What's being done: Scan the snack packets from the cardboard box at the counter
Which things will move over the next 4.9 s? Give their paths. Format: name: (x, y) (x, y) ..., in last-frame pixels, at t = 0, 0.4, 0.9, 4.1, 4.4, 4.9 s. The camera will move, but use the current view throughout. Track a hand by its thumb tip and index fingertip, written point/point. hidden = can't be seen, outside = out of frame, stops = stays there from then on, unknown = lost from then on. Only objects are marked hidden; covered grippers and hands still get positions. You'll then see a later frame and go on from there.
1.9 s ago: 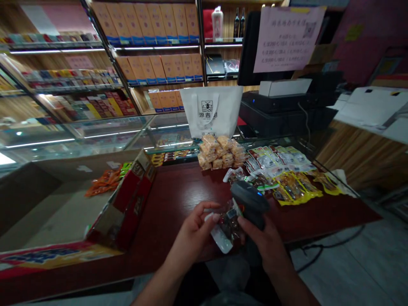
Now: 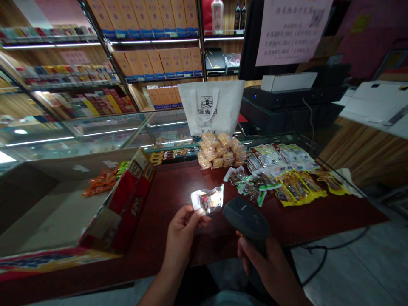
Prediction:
black handheld barcode scanner: (248, 222) (253, 223) (275, 228) hidden (258, 201) (255, 207)
clear green-edged snack packet: (208, 200) (214, 199) (240, 179) hidden hidden hidden
clear green-edged snack packet: hidden hidden hidden (192, 199) (222, 216) (229, 229)
left hand: (204, 210)/(202, 211) (210, 206)/(207, 207) (237, 177)/(233, 179) (192, 206)/(192, 195) (204, 222)/(215, 211) (217, 220)/(213, 197)
right hand: (239, 237)/(241, 257) (246, 237)/(249, 254) (268, 241)/(266, 256) unknown

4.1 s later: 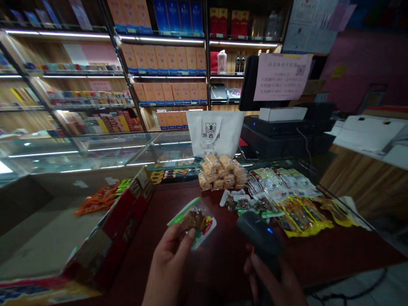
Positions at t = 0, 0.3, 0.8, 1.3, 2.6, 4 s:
black handheld barcode scanner: hidden (261, 228) (259, 235) (260, 238) (260, 261) (261, 251)
clear green-edged snack packet: (193, 223) (225, 244) (231, 260) (243, 288) (213, 223) (233, 225)
left hand: (193, 230)/(193, 217) (205, 250)/(218, 237) (218, 249)/(215, 222) (231, 285)/(229, 283) (209, 236)/(207, 234) (230, 221)/(231, 215)

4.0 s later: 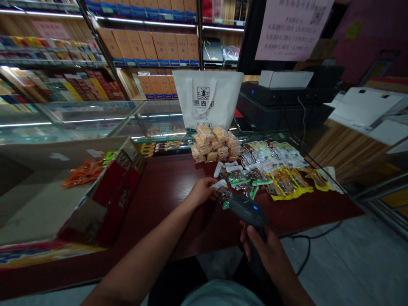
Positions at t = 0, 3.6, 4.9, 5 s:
black handheld barcode scanner: (247, 213) hidden (247, 224) (245, 222)
clear green-edged snack packet: hidden (189, 198) (209, 196) (208, 196)
left hand: (220, 190)/(221, 185) (176, 202)/(169, 203) (200, 206)/(199, 202) (199, 207)/(198, 202)

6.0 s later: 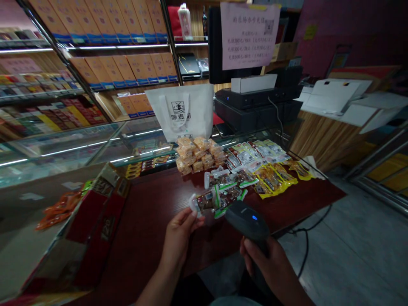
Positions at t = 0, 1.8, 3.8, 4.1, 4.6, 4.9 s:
black handheld barcode scanner: (249, 224) hidden (246, 220) (243, 217) (237, 206) (240, 205)
clear green-edged snack packet: hidden hidden (66, 198) (154, 197) (204, 214) (194, 206)

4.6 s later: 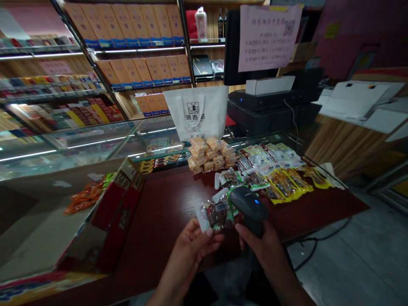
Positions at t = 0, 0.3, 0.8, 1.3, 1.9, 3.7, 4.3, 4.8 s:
black handheld barcode scanner: (250, 207) (253, 207) (239, 215) (243, 218) (274, 220) hidden hidden (250, 216)
clear green-edged snack packet: (217, 212) (206, 204) (204, 200) (205, 200) (234, 177) hidden hidden hidden
clear green-edged snack packet: hidden hidden hidden hidden hidden hidden (34, 221) (157, 209)
left hand: (214, 232)/(209, 224) (204, 216)/(201, 213) (201, 208)/(199, 207) (203, 209)/(200, 208) (226, 178)/(225, 178) unknown
right hand: (236, 221)/(240, 223) (241, 220)/(241, 224) (232, 230)/(236, 242) (237, 232)/(241, 249) (269, 233)/(264, 241) unknown

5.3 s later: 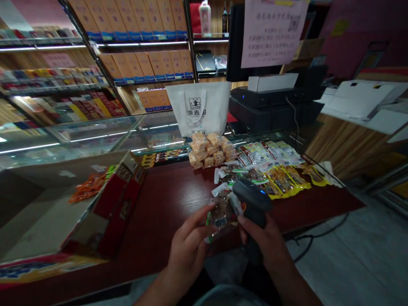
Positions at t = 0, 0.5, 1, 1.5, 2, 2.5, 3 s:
black handheld barcode scanner: (252, 200) (254, 200) (245, 203) (246, 207) (237, 210) (241, 210) (266, 212)
clear green-edged snack packet: (222, 217) (226, 236) (234, 248) (203, 193) (204, 192) (208, 192) (230, 173)
left hand: (209, 235)/(218, 231) (211, 217)/(215, 210) (223, 235)/(220, 237) (201, 204)/(198, 204) (201, 203)/(198, 203) (205, 201)/(201, 202) (223, 170)/(221, 170)
right hand: (238, 214)/(242, 219) (237, 216)/(240, 212) (234, 222)/(237, 220) (240, 220)/(237, 227) (227, 224)/(234, 234) (233, 222)/(237, 238) (259, 220)/(256, 230)

